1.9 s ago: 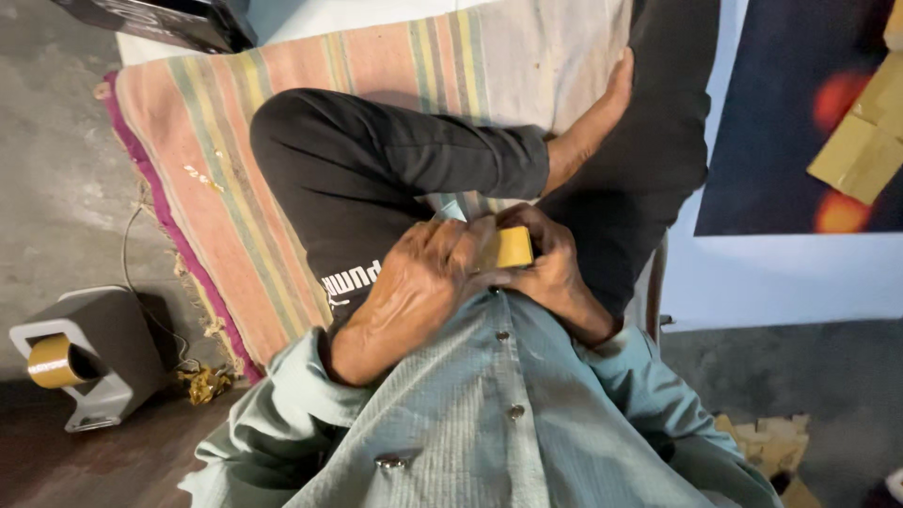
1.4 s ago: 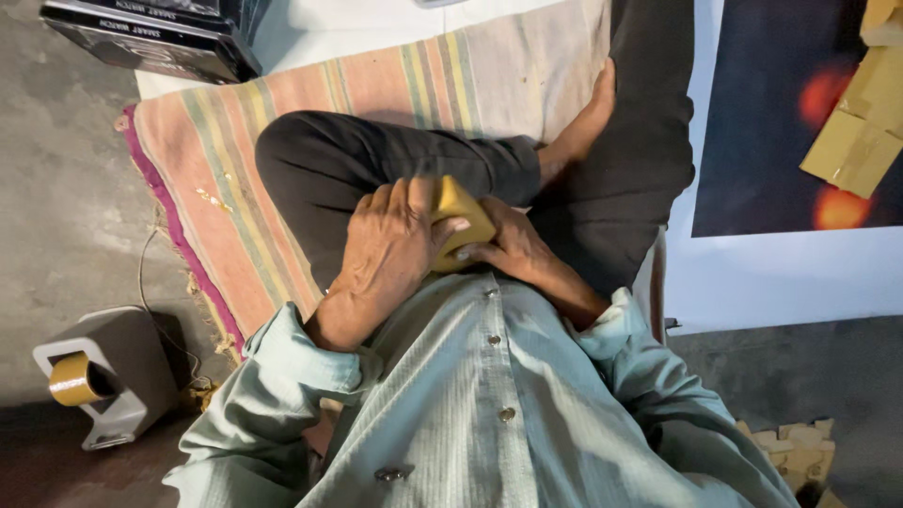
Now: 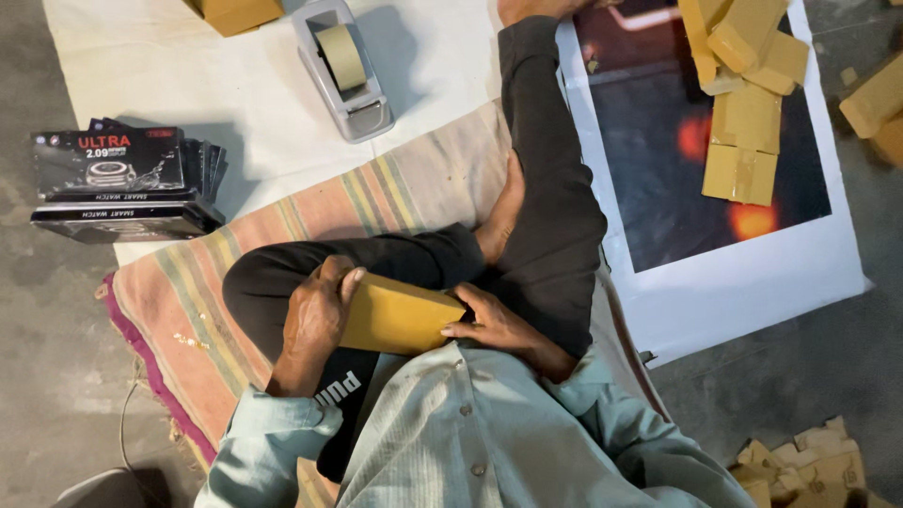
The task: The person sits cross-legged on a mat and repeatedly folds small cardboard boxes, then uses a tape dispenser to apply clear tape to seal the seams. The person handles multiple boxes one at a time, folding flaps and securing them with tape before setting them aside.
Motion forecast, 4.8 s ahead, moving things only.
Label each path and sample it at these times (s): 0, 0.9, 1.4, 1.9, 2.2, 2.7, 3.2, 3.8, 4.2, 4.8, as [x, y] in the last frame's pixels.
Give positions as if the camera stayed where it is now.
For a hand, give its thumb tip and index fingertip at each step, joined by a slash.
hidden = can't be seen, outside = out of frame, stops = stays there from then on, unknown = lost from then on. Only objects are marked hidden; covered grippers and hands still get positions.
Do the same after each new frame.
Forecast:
small yellow cardboard box: [398, 316] [525, 100] hidden hidden hidden hidden hidden hidden hidden hidden
wide yellow carton with center seam: [742, 144] [742, 144] [742, 144] [742, 144] [742, 144] [745, 142] [628, 151] [412, 302] [399, 294] [391, 308]
left hand: [360, 268]/[347, 265] [415, 247]/[393, 238] [419, 230]/[395, 237] [435, 241]/[417, 229] [430, 242]/[414, 233] [428, 243]/[416, 233] [449, 222]/[451, 210] [340, 327]/[275, 246] [306, 265]/[304, 287] [323, 291]/[293, 255]
right hand: [443, 331]/[447, 299] [556, 143]/[540, 147] [535, 113]/[532, 102] [600, 206]/[610, 193] [699, 197]/[709, 207] [762, 159]/[747, 168] [680, 245]/[675, 236] [528, 299]/[519, 323] [519, 274]/[520, 272] [456, 301]/[454, 290]

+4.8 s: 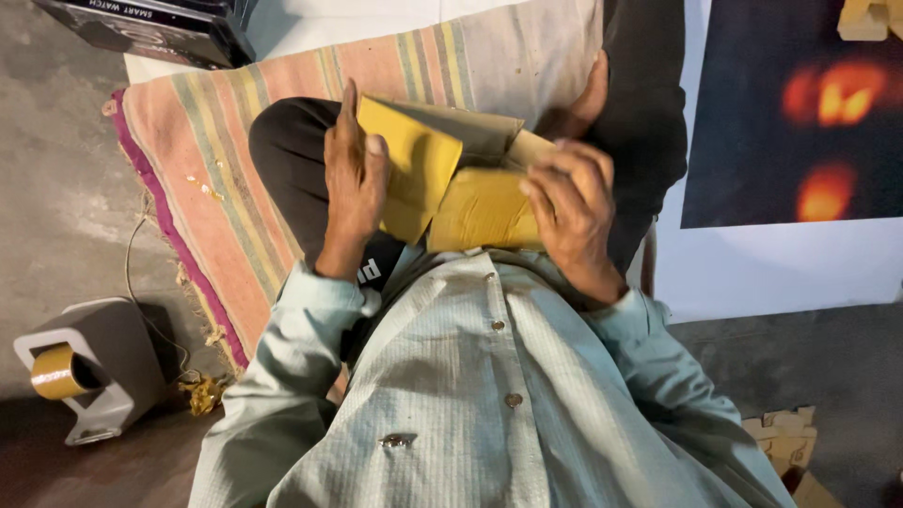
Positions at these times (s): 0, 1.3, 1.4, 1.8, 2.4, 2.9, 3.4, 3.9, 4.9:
wide yellow carton with center seam: [454, 176] [496, 214] [496, 207] [495, 222] [481, 216] [487, 214] [494, 201] [488, 37] [471, 47]
left hand: [381, 136]/[349, 85] [439, 230]/[451, 198] [444, 268]/[453, 206] [446, 312]/[450, 223] [424, 220]/[387, 176] [422, 230]/[395, 169] [441, 203]/[415, 139] [441, 27]/outside outside
right hand: [526, 188]/[530, 174] [569, 181]/[527, 183] [589, 187]/[526, 199] [545, 246]/[516, 185] [543, 207]/[533, 149] [567, 203]/[544, 152] [537, 194]/[553, 131] [534, 17]/outside outside

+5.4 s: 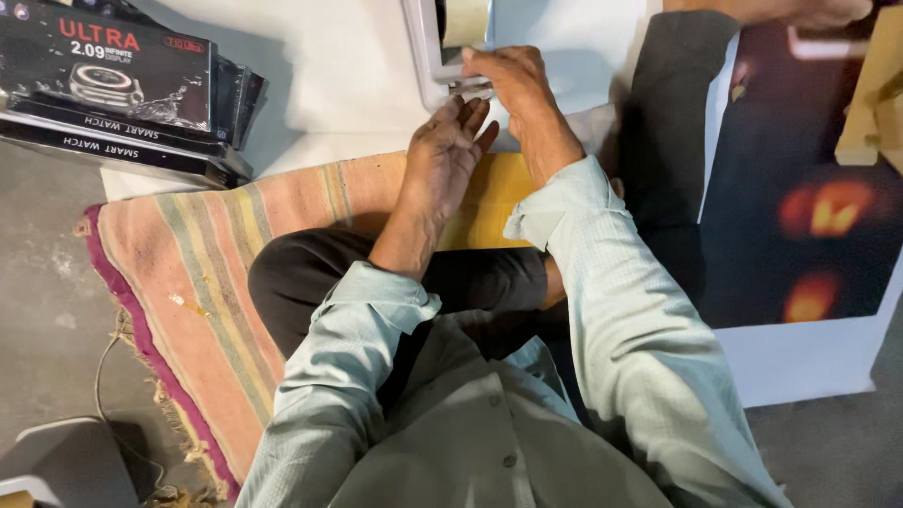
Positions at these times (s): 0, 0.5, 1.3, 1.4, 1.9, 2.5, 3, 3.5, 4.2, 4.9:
wide yellow carton with center seam: [494, 200] [494, 200] [494, 200] [494, 200] [494, 200] [494, 200] [494, 200] [494, 200] [464, 198] [460, 190]
strip of clear tape: hidden [472, 59] [483, 136] [480, 140] [471, 153] [471, 155] [478, 150] [473, 152] [467, 197] [466, 187]
left hand: [464, 137]/[468, 93] [419, 112]/[464, 100] [448, 97]/[465, 92] [449, 99]/[462, 91] [473, 107]/[466, 115] [468, 111]/[459, 116] [475, 113]/[460, 129] [470, 120]/[457, 132] [437, 194]/[429, 183] [438, 196]/[413, 183]
right hand: [470, 51]/[475, 69] [471, 44]/[476, 61] [482, 159]/[509, 139] [483, 164]/[508, 145] [481, 169]/[497, 160] [477, 171]/[496, 158] [476, 170]/[497, 157] [477, 172]/[503, 151] [498, 201]/[504, 161] [492, 183]/[509, 139]

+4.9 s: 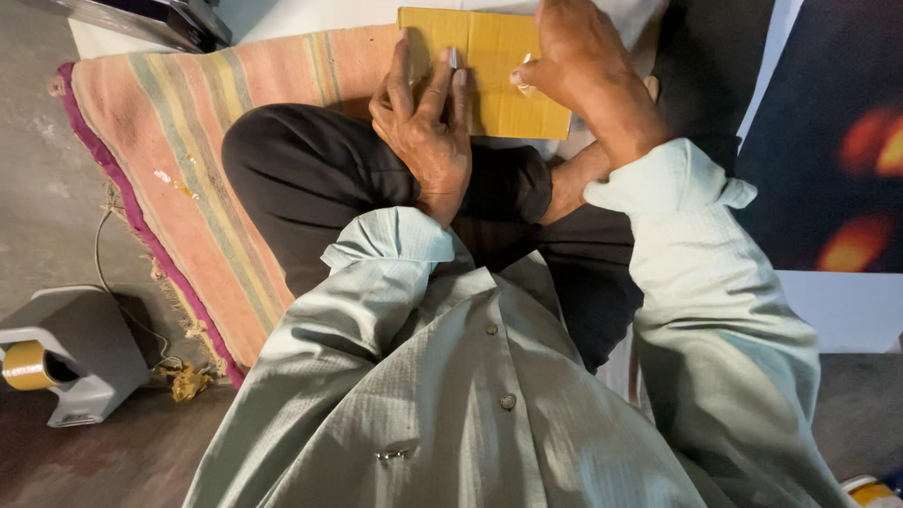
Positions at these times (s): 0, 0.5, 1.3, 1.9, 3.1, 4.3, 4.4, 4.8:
wide yellow carton with center seam: [483, 73] [502, 79] [534, 95] [523, 95] [521, 101] hidden hidden hidden
strip of clear tape: [490, 71] [500, 73] [537, 91] [525, 89] [524, 93] hidden hidden hidden
left hand: [456, 75]/[429, 52] [467, 60]/[411, 60] [435, 36]/[451, 47] [423, 44]/[451, 56] [464, 53]/[480, 52] [549, 78]/[535, 56] [553, 73]/[536, 52] [535, 76]/[511, 77]
right hand: [520, 72]/[547, 14] [509, 70]/[621, 37] [454, 21]/outside [422, 15]/outside [552, 178]/[647, 132] outside outside [739, 179]/[778, 177]

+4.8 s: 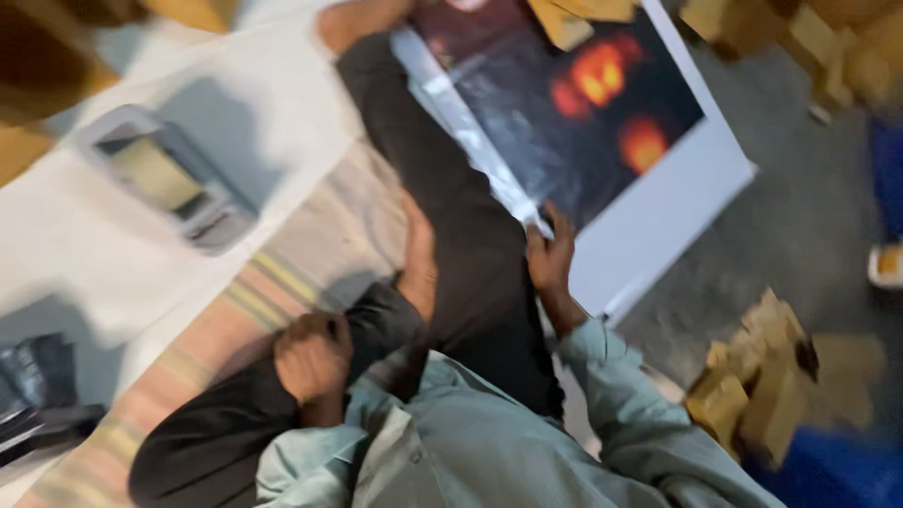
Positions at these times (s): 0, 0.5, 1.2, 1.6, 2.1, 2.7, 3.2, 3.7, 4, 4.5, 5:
yellow tuck-flap box with white label: hidden hidden [584, 60] [572, 92] [547, 207] [561, 226] [561, 226] [529, 254] [532, 267] [544, 271] [551, 273]
yellow tuck-flap box: [611, 29] [611, 29] [611, 29] [611, 29] [611, 29] [588, 32] [557, 175] [569, 256] stops
flattened narrow cardboard box: hidden hidden [570, 55] [530, 90] [506, 209] [517, 211] stops
left hand: [337, 311]/[325, 324] [408, 324]/[381, 327] [415, 325]/[393, 331] [411, 319]/[388, 328] [412, 329]/[390, 336] [420, 321]/[397, 325] [415, 304]/[393, 312] [378, 341]/[366, 329] [363, 378]/[362, 379] [364, 385]/[365, 389] [364, 386]/[365, 390]
right hand: [525, 228]/[545, 206] [548, 278]/[549, 264] [556, 84]/[566, 64] [544, 166]/[555, 141] [551, 240]/[553, 232] [542, 100]/[546, 82] [555, 246]/[552, 234] [521, 303]/[558, 270] [538, 269]/[550, 247] [551, 268]/[575, 252] [546, 302]/[585, 282]

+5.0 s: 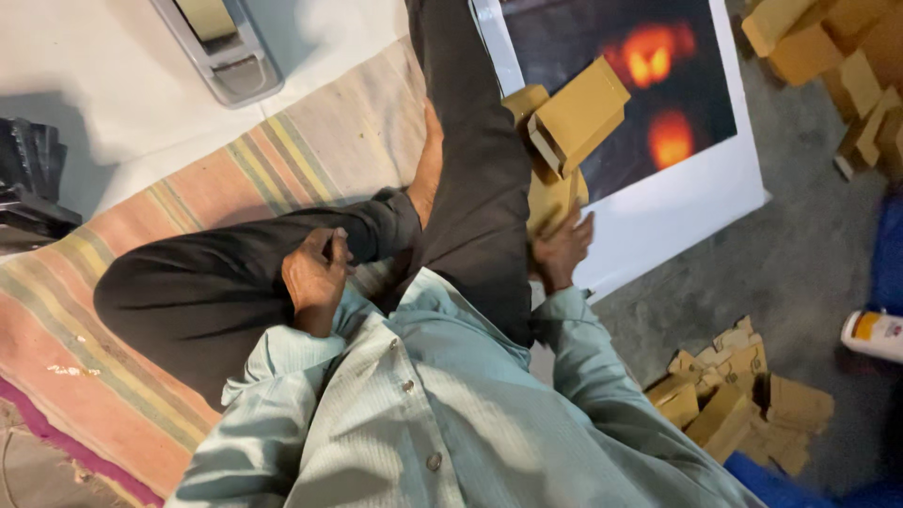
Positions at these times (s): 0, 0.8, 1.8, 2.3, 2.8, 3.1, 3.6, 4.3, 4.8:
yellow tuck-flap box with white label: [550, 202] [593, 169] [333, 222] [341, 237] [360, 236] [366, 238] [374, 252] [383, 237] [367, 246]
left hand: [342, 227]/[342, 237] [372, 212]/[381, 197] [198, 196]/[255, 169] [235, 226]/[277, 158] [273, 263]/[247, 155] [241, 217]/[255, 163] [281, 225]/[234, 169] [317, 208]/[305, 199] [269, 203]/[254, 166]
right hand: [541, 216]/[586, 200] [595, 267]/[573, 230] [433, 247]/[401, 201] [397, 204]/[373, 165] [368, 214]/[351, 157] [364, 172]/[351, 148] [368, 176]/[354, 145] [358, 144]/[354, 136] [366, 159]/[344, 146]

